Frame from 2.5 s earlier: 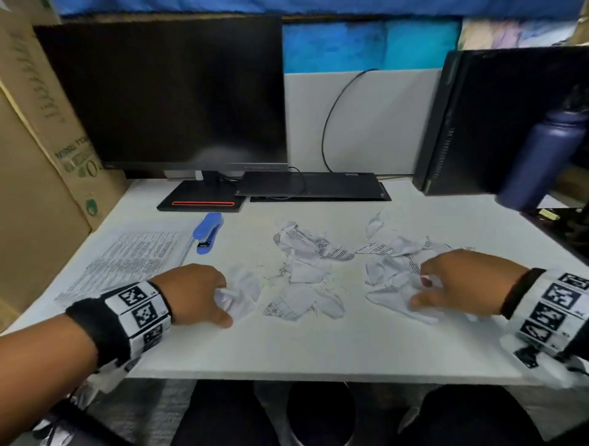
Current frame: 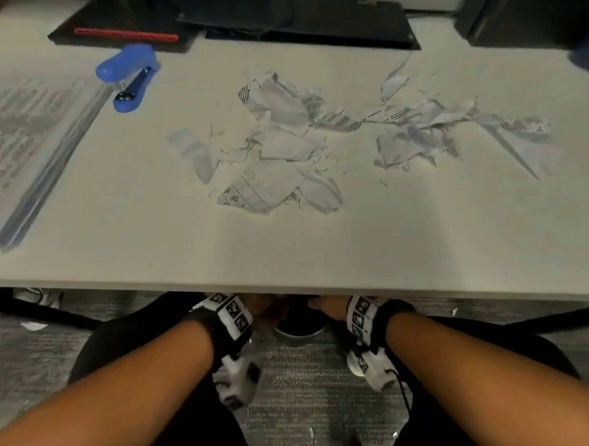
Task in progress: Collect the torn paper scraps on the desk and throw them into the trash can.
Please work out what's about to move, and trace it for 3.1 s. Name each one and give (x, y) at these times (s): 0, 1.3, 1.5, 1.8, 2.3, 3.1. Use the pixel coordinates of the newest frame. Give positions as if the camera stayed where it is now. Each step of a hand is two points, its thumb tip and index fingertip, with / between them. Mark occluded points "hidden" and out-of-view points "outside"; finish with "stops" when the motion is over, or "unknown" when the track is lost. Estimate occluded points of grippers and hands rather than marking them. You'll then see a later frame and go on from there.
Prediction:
small white paper scrap: (195, 154) (202, 140) (201, 135) (213, 135) hidden hidden
pointed white paper scrap: (525, 143) (502, 123) (547, 78) (469, 92) hidden hidden
bunch of crumpled paper scraps: (414, 138) (414, 138) (414, 138) (414, 138) (409, 136) (427, 145)
left hand: (283, 294)/(290, 301) (199, 166)/(219, 136) (189, 114)/(215, 101) (193, 71)/(232, 76) (285, 164)/(276, 140) (266, 151)/(282, 144)
right hand: (311, 299)/(312, 287) (523, 118)/(518, 116) (539, 72)/(567, 69) (461, 86)/(456, 84) (446, 119)/(444, 105) (428, 157)/(434, 154)

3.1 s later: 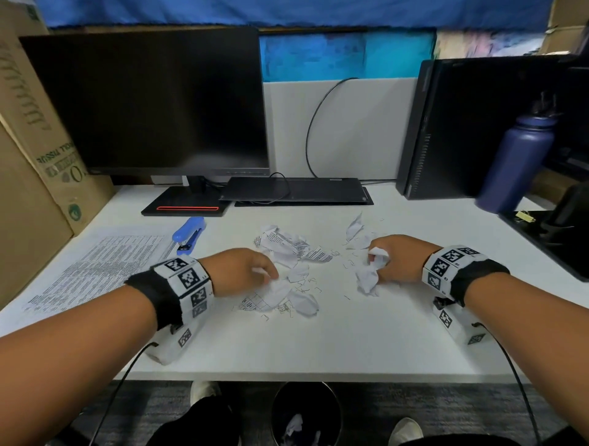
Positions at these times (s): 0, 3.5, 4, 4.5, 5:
bunch of printed paper scraps: (281, 246) (281, 246) (281, 246) (284, 246) (262, 209)
bunch of small white paper scraps: (356, 232) (356, 232) (356, 232) (355, 238) (346, 203)
left hand: (268, 279)/(279, 273) (306, 386)/(320, 381) (268, 230)/(270, 214) (282, 252)/(278, 242) (259, 219)/(262, 208)
right hand: (372, 277)/(377, 275) (357, 434)/(354, 431) (388, 234)/(375, 220) (366, 237)/(354, 235) (355, 203)/(352, 210)

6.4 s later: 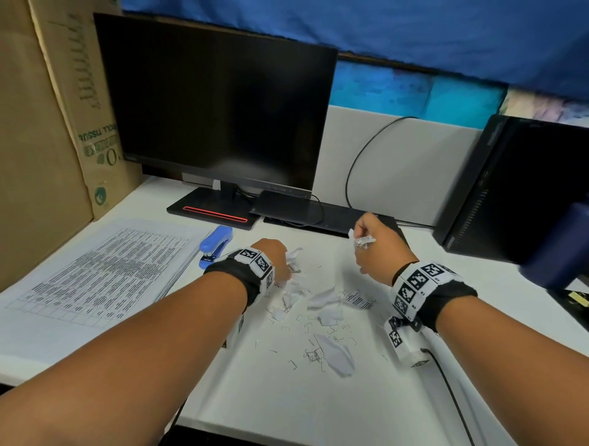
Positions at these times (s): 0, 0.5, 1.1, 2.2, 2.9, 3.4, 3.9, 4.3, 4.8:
bunch of printed paper scraps: (292, 258) (298, 244) (294, 233) (298, 235) (302, 288) (291, 246) (288, 273) (299, 298) (313, 256)
bunch of small white paper scraps: (362, 240) (331, 280) (378, 268) (463, 267) (448, 303) (450, 291) (429, 308) (432, 303) (407, 292)
left hand: (290, 272)/(281, 264) (296, 254)/(290, 250) (289, 241)/(282, 253) (292, 245)/(288, 248) (288, 300)/(281, 300) (282, 273)/(281, 281) (283, 293)/(269, 294) (290, 309)/(278, 309) (317, 273)/(313, 276)
right hand: (366, 245)/(357, 240) (325, 293)/(323, 293) (369, 281)/(370, 283) (439, 277)/(441, 280) (438, 306)/(444, 310) (448, 295)/(441, 294) (411, 315)/(397, 300) (418, 312)/(422, 313) (374, 296)/(388, 306)

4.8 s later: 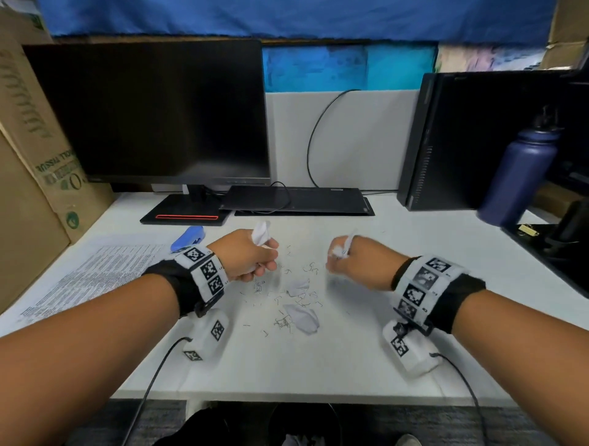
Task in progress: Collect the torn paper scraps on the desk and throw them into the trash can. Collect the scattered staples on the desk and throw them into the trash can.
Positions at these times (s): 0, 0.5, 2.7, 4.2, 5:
bunch of printed paper scraps: (261, 235) (301, 277) hidden hidden hidden
bunch of small white paper scraps: (342, 249) (314, 294) hidden hidden hidden
oval white paper scrap: (302, 318) (306, 303) hidden hidden hidden
left hand: (276, 251)/(274, 254) (291, 282)/(282, 280) (286, 414)/(292, 415) (301, 282)/(287, 271) (261, 321)/(254, 323)
right hand: (324, 260)/(337, 266) (318, 316)/(327, 313) (304, 411)/(304, 401) (388, 295)/(381, 297) (347, 290)/(341, 294)

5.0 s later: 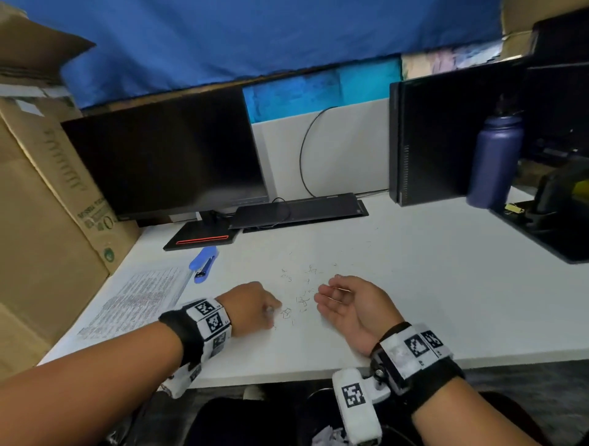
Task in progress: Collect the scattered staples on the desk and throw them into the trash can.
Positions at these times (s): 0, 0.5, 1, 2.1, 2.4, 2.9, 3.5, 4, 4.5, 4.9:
bunch of metal staples: (284, 313) (282, 301) (351, 305) (359, 307) (359, 307) (358, 308) (359, 308) stops
left hand: (266, 317)/(260, 319) (271, 302)/(276, 305) (351, 296)/(355, 298) (292, 307)/(298, 308) (284, 302)/(293, 307) (301, 310)/(309, 308) (327, 279)/(330, 277) (322, 272)/(328, 271) (278, 319)/(272, 319) (302, 317)/(305, 320)
right hand: (332, 280)/(328, 284) (362, 271)/(329, 283) (351, 292)/(330, 283) (398, 268)/(335, 283) (396, 267)/(333, 283) (395, 266)/(333, 283) (390, 268)/(332, 282) (365, 281)/(331, 285) (368, 273)/(332, 284) (373, 270)/(332, 285)

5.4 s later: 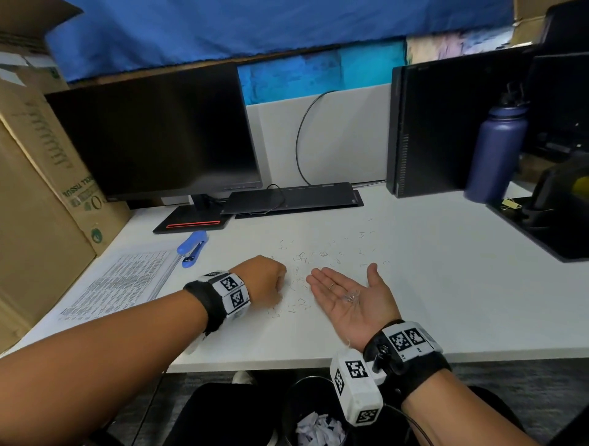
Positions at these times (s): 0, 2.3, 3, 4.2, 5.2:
loose metal staples: (299, 287) (299, 287) (299, 287) (286, 302) (286, 308)
left hand: (273, 292)/(277, 293) (203, 308)/(188, 328) (262, 335)/(251, 299) (259, 333)/(244, 288) (258, 330)/(237, 288)
right hand: (368, 260)/(321, 274) (299, 375)/(300, 372) (381, 230)/(396, 216) (255, 288)/(275, 267) (255, 288)/(281, 272)

